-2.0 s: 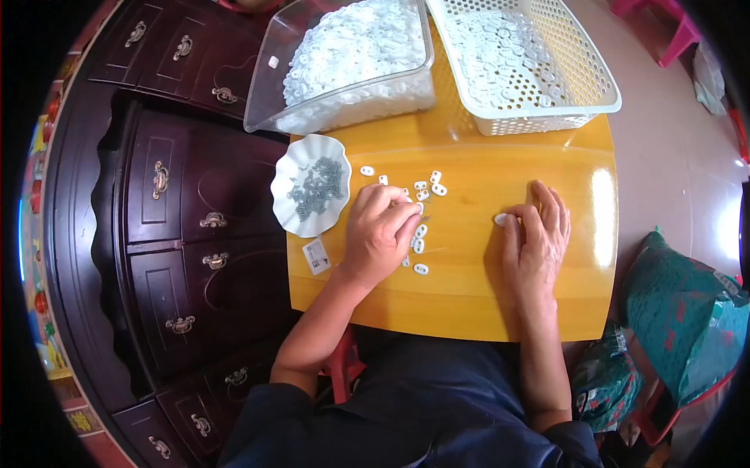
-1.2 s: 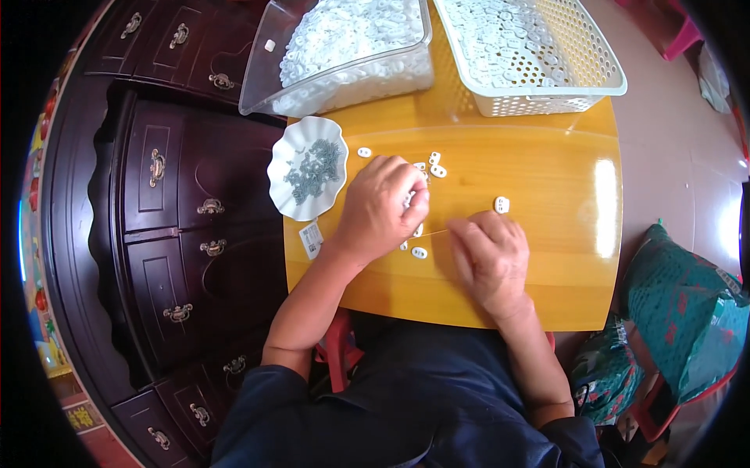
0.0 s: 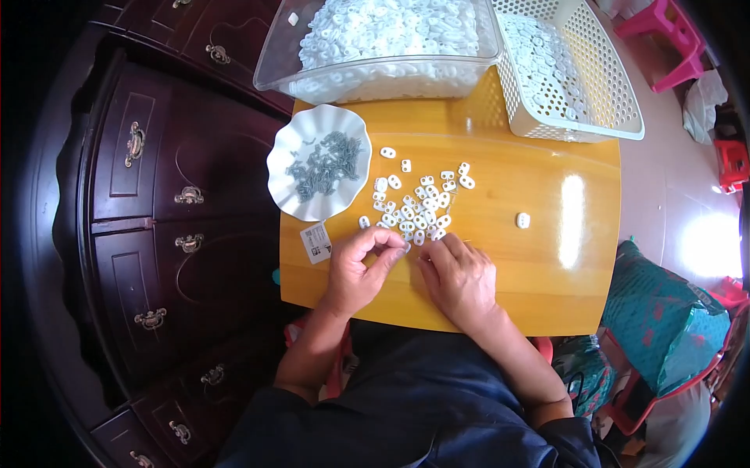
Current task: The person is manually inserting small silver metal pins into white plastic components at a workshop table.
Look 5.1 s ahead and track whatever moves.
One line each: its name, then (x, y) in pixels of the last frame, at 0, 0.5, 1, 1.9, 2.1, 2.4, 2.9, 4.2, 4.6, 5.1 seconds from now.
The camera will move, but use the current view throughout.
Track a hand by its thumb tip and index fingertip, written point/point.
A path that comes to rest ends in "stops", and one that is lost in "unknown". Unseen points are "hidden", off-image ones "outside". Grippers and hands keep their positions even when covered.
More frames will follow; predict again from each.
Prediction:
white plastic base piece: (457, 254) (475, 246) (472, 250) (466, 254) (465, 254) (466, 253) (469, 255) (488, 244) (504, 244) (499, 245)
small silver metal pin: (407, 247) (432, 256) (461, 246) (462, 252) (462, 253) (460, 252) (468, 253) (487, 241) (501, 241) (494, 243)
left hand: (398, 249)/(398, 245) (430, 257)/(430, 252) (454, 247)/(458, 238) (454, 248)/(457, 236) (454, 249)/(457, 237) (455, 250)/(458, 242) (463, 252)/(466, 236) (442, 259)/(439, 259) (440, 266)/(443, 257) (439, 266)/(441, 258)
right hand: (423, 260)/(433, 259) (483, 247)/(482, 246) (477, 251)/(481, 250) (472, 254)/(476, 254) (471, 254)/(476, 254) (472, 253)/(476, 252) (476, 254)/(479, 253) (489, 249)/(488, 247) (505, 246)/(501, 242) (501, 249)/(500, 239)

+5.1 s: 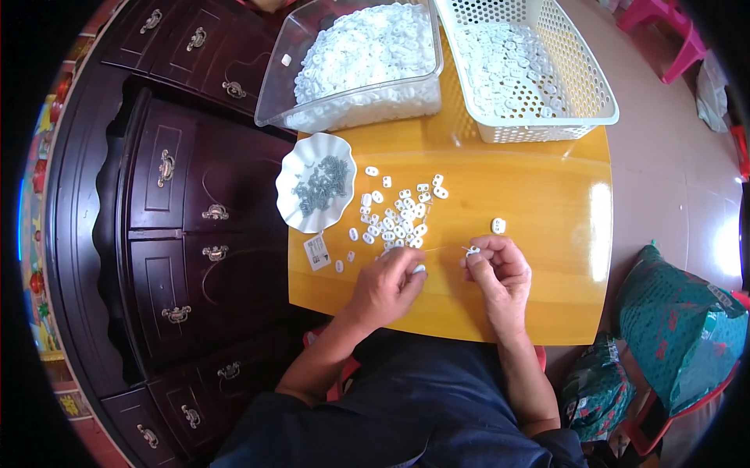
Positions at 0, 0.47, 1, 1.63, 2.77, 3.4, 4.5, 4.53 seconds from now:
white plastic base piece: (472, 252) (453, 262) (448, 265) stops
white two-hole plastic cover: (420, 269) (429, 256) (433, 257) (435, 256) (445, 264) stops
small silver metal pin: (468, 249) (450, 260) (446, 264) (445, 263) hidden hidden hidden hidden
left hand: (422, 273)/(421, 266) (427, 264)/(430, 250) (431, 265)/(436, 247) (432, 263)/(437, 246) (452, 271)/(454, 243) (452, 274)/(454, 250) (452, 268)/(452, 251) (452, 268)/(453, 251)
right hand: (475, 255)/(473, 246) (458, 264)/(455, 258) (452, 266)/(448, 260) (449, 265)/(445, 259) (455, 262)/(446, 261) (457, 261)/(445, 274) stops

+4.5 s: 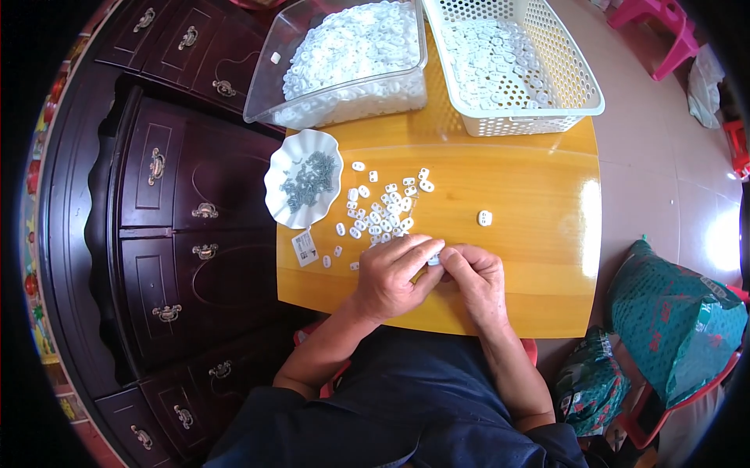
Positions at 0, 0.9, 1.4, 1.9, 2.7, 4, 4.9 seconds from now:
white plastic base piece: (434, 261) (434, 258) (437, 255) (468, 236) (536, 206) (497, 215) (497, 215)
white two-hole plastic cover: (432, 259) (433, 255) (437, 253) (469, 236) (537, 205) (497, 214) (497, 214)
white two-hole plastic piece: hidden hidden hidden hidden hidden (410, 234) (446, 253)
right hand: (447, 251)/(434, 262) (447, 249)/(436, 263) (451, 249)/(437, 257) (474, 236)/(470, 244) (537, 208)/(535, 210) (453, 255)/(454, 252) (452, 253)/(449, 257)

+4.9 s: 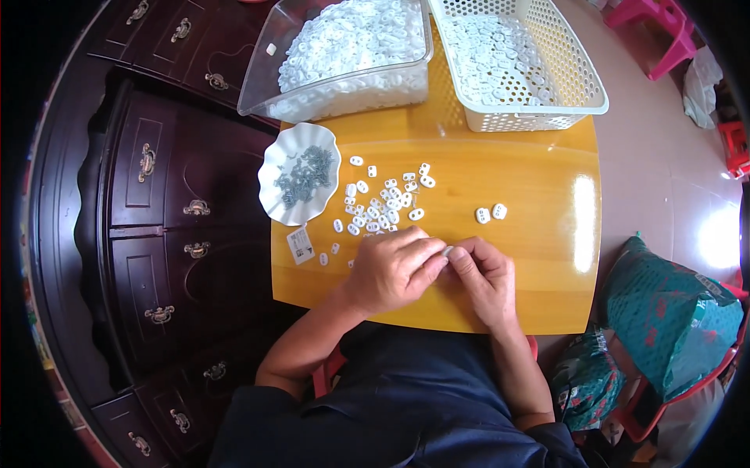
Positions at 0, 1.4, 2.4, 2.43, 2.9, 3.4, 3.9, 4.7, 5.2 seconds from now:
white plastic base piece: hidden hidden (466, 264) (465, 263) (466, 266) (476, 281) (488, 317) (478, 317) (474, 316)
left hand: (435, 250)/(435, 243) (397, 235)/(395, 230) (404, 217)/(411, 195) (403, 216)/(410, 194) (415, 216)/(418, 198) (432, 228)/(433, 207) (433, 266)/(434, 249) (448, 321)/(449, 316) (445, 317)/(446, 314)
right hand: (454, 251)/(450, 254) (431, 259)/(436, 256) (469, 265)/(471, 265) (469, 264)/(471, 265) (470, 267)/(473, 268) (480, 282)/(482, 282) (492, 318)/(491, 317) (483, 317)/(482, 314) (482, 316)/(481, 312)

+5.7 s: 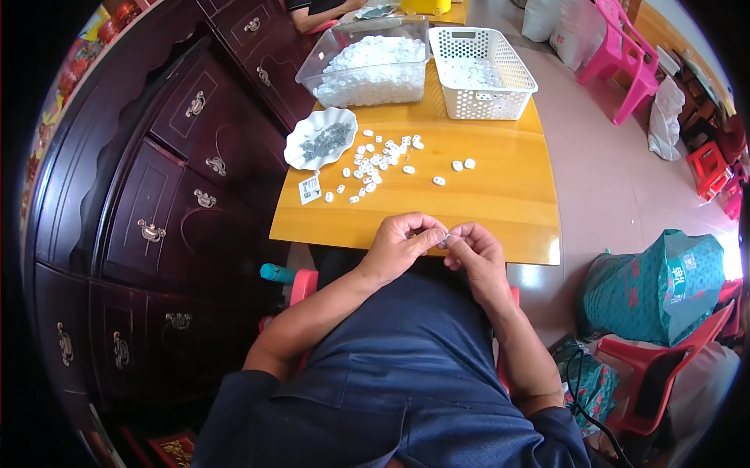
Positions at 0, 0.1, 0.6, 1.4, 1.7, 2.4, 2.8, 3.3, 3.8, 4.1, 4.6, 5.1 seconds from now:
white two-hole plastic cover: (329, 197) (329, 197) (329, 197) (329, 197) (329, 197) (329, 197) (329, 197) (329, 197) (330, 196) (344, 198) (377, 204) (419, 229)
left hand: (442, 232)/(445, 233) (441, 231)/(444, 234) (436, 231)/(437, 235) (433, 237)/(431, 236) (434, 236)/(432, 235) (382, 269)/(376, 268) (376, 271)/(371, 272) (323, 222)/(319, 223) (331, 197)/(325, 191) (328, 195)/(323, 194) (379, 206)/(378, 203) (419, 232)/(426, 220)

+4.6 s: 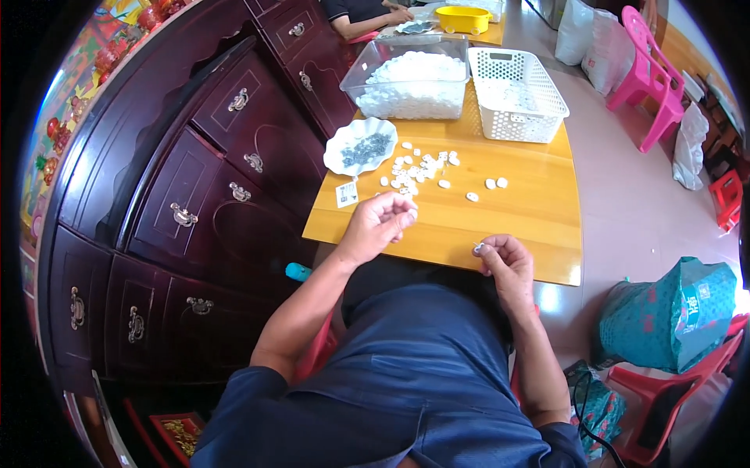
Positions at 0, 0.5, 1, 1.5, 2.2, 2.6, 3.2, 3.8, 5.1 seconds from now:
white plastic base piece: (479, 248) (471, 255) (479, 247) (505, 234) (473, 249) stops
white two-hole plastic cover: (412, 213) (452, 239) (468, 259) (464, 250) (457, 236) (461, 240) (465, 240) (469, 245) (472, 250)
left hand: (413, 215)/(412, 212) (450, 242)/(457, 232) (468, 259)/(464, 253) (495, 283)/(491, 279) (456, 244)/(459, 227) (456, 248)/(463, 231) (460, 248)/(467, 231) (468, 249)/(476, 238) (474, 256)/(479, 239)
right hand: (484, 246)/(483, 245) (478, 251)/(475, 249) (484, 246)/(481, 244) (508, 235)/(504, 233) (481, 244)/(478, 245) stops

